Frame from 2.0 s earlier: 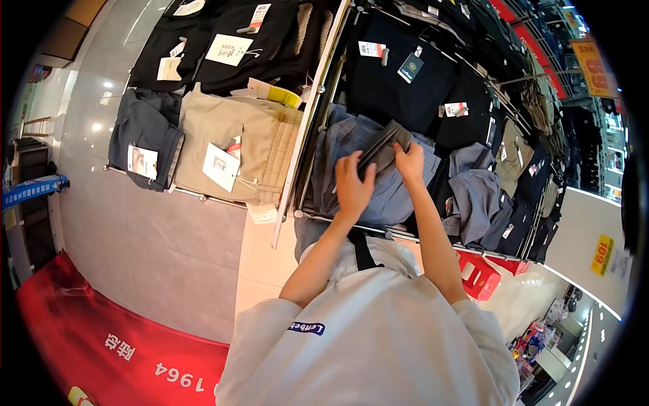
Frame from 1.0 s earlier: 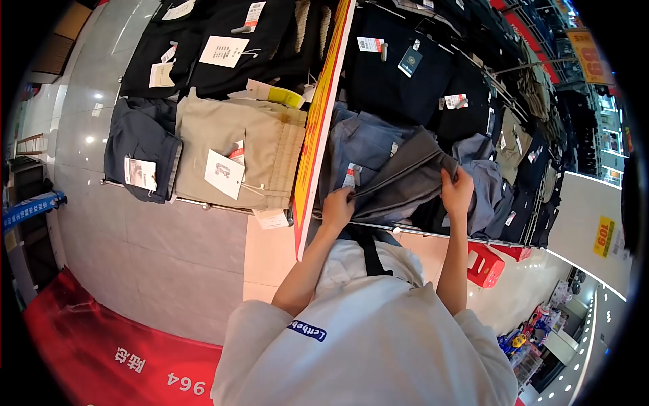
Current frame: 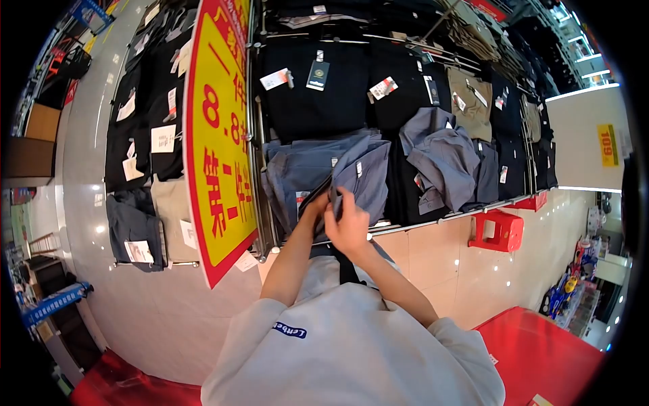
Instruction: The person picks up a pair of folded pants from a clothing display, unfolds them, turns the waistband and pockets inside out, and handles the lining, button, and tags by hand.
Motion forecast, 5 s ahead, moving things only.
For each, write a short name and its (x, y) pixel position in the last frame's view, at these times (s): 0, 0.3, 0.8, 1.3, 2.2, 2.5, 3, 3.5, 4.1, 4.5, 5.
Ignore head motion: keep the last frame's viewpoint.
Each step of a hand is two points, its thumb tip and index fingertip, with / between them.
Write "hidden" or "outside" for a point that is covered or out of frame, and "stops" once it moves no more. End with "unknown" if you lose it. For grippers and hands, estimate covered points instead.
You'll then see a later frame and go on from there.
folded gray-blue pants: (360, 183) (368, 181) (351, 200) (351, 198) (359, 168) (351, 163) (350, 163) (297, 213) stops
gray pants with white pocket lining: (441, 157) (441, 157) (441, 157) (441, 157) (441, 157) (441, 157) (441, 157) (449, 153) (479, 155) (513, 92) (392, 197)
left hand: (340, 183)/(340, 178) (343, 178)/(341, 174) (342, 202)/(339, 199) (335, 215)/(333, 212) (325, 166)/(326, 168) (299, 165)/(294, 172) (284, 147)/(279, 140) (379, 151)/(373, 134) (426, 153)/(399, 126) (501, 168)/(381, 73) (360, 206)/(337, 197)
right hand: (331, 206)/(339, 190) (325, 226)/(335, 209) (364, 220)/(367, 204) (398, 189)/(401, 175) (381, 152)/(384, 149) (380, 145)/(381, 145) (374, 151)/(387, 139) (443, 186)/(455, 176) (582, 224)/(575, 213) unknown

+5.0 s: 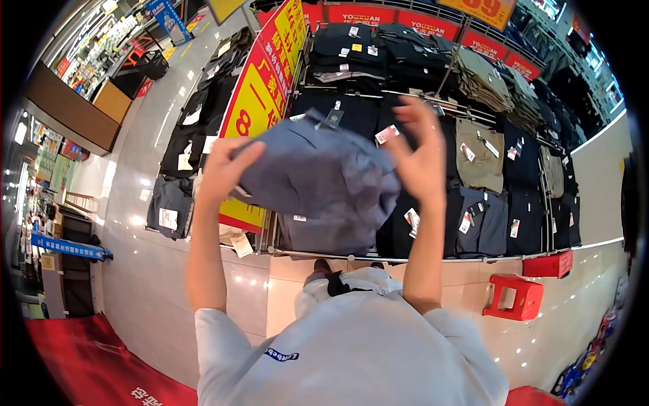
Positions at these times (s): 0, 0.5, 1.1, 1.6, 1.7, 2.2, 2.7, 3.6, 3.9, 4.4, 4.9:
gray pants with white pocket lining: (319, 178) (296, 210) (317, 208) (318, 215) (320, 217) (325, 223) (321, 222) (324, 224) (325, 222) (334, 221) (336, 219)
left hand: (264, 149)/(265, 153) (268, 180)/(262, 185) (284, 202)/(289, 204) (268, 181)/(272, 174) (275, 182)/(274, 170) (131, 327)/(193, 302) (149, 332)/(187, 303) (296, 228)/(300, 236) (299, 235)/(305, 237) (340, 266)/(345, 253) (319, 247)/(334, 259)
right hand: (384, 138)/(398, 104) (315, 227)/(314, 224) (315, 232)/(328, 207) (361, 215)/(354, 202) (368, 215)/(361, 199) (368, 222)/(360, 201) (360, 220)/(352, 202) (351, 194)/(354, 196) (363, 202)/(366, 204) (342, 232)/(340, 225) (358, 230)/(359, 218)

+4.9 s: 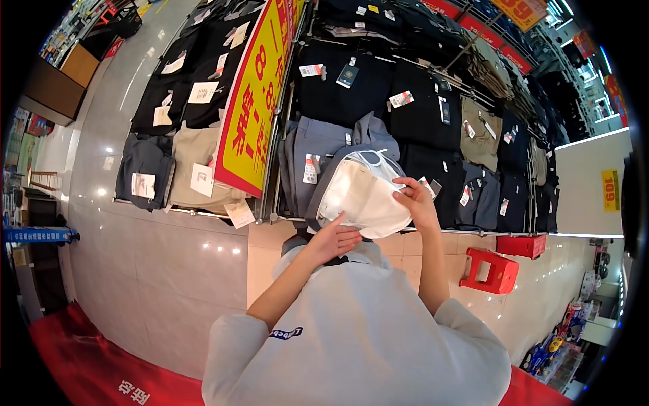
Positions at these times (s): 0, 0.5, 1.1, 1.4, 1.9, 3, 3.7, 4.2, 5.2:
left hand: (345, 215)/(357, 228) (361, 231)/(360, 231) (360, 225)/(365, 223) (359, 222)/(355, 227) (366, 227)/(361, 212) (368, 213)/(366, 210) (344, 187)/(341, 186) (393, 283)/(411, 270) (369, 209)/(367, 202)
right hand: (395, 196)/(394, 183) (386, 211)/(387, 200) (384, 208)/(380, 204) (388, 204)/(385, 203) (385, 195)/(378, 205) (378, 203)/(368, 199) (382, 199)/(380, 203) (386, 193)/(380, 185) (383, 207)/(377, 199)

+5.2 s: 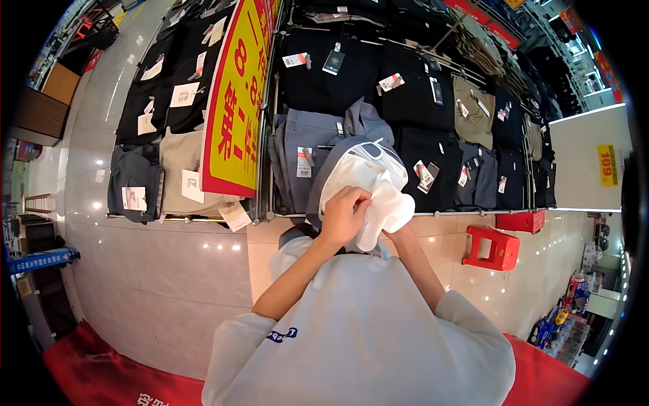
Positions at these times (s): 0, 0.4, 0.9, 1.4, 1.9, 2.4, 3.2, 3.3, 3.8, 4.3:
gray pants with white pocket lining: (362, 181) (366, 177) (371, 182) (352, 169) (351, 160) (341, 186) (352, 181) (353, 180) (356, 174) (358, 173)
left hand: (369, 201)/(366, 195) (347, 184)/(345, 183) (332, 180)/(328, 175) (324, 164)/(323, 139) (372, 199)/(383, 184) (372, 247)/(383, 226) (369, 218)/(361, 193) (368, 215)/(358, 187) (347, 183)/(347, 172) (339, 179)/(335, 169)
right hand: (382, 197)/(375, 189) (382, 190)/(375, 180) (402, 191)/(388, 179) (417, 178)/(403, 166) (418, 177)/(406, 164) (391, 201)/(385, 200) (412, 184)/(388, 182) (412, 183)/(388, 180) (387, 188)/(388, 175) (373, 190)/(374, 179)

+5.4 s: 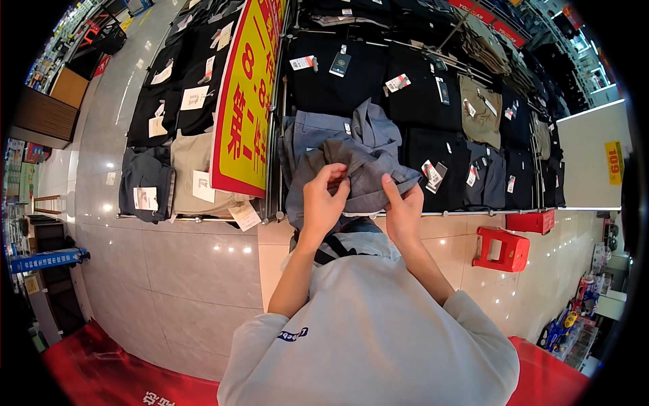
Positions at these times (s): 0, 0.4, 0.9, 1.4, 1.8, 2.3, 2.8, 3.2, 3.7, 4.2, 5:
left hand: (346, 180)/(343, 168) (357, 189)/(353, 174) (365, 192)/(358, 180) (358, 190)/(356, 176) (357, 194)/(352, 185) (355, 198)/(349, 191) (357, 198)/(351, 191) (365, 198)/(354, 195) (359, 193)/(349, 177) (353, 189)/(348, 174) (350, 187)/(348, 177)
right hand: (384, 178)/(385, 169) (368, 189)/(370, 178) (377, 185)/(378, 174) (374, 189)/(376, 174) (371, 190)/(374, 175) (369, 192)/(372, 175) (374, 192)/(371, 174) (379, 193)/(370, 177) (377, 190)/(368, 175) (368, 184)/(370, 165) (366, 185)/(363, 168)

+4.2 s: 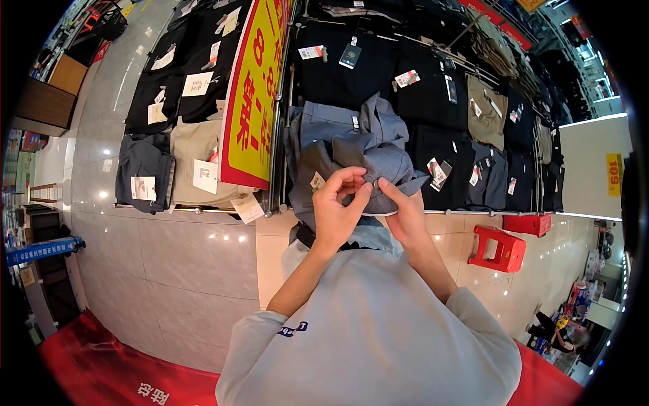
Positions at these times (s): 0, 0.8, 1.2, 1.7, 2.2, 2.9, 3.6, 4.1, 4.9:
gray pants with white pocket lining: (365, 160) (366, 160) (363, 158) (362, 164) (364, 162) (366, 172) (374, 177) (384, 178) (387, 180)
left hand: (367, 187)/(363, 171) (364, 185)/(363, 174) (365, 185)/(363, 171) (374, 195)/(360, 152) (384, 208)/(368, 156) (325, 143)/(330, 126) (340, 135)/(338, 125) (338, 131)/(335, 126) (386, 187)/(382, 170)
right hand: (384, 182)/(384, 163) (381, 183)/(377, 165) (380, 180)/(368, 173) (387, 186)/(382, 163) (387, 193)/(384, 173) (404, 182)/(434, 144) (435, 171)/(425, 173) (453, 164)/(447, 166) (497, 172)/(443, 137)

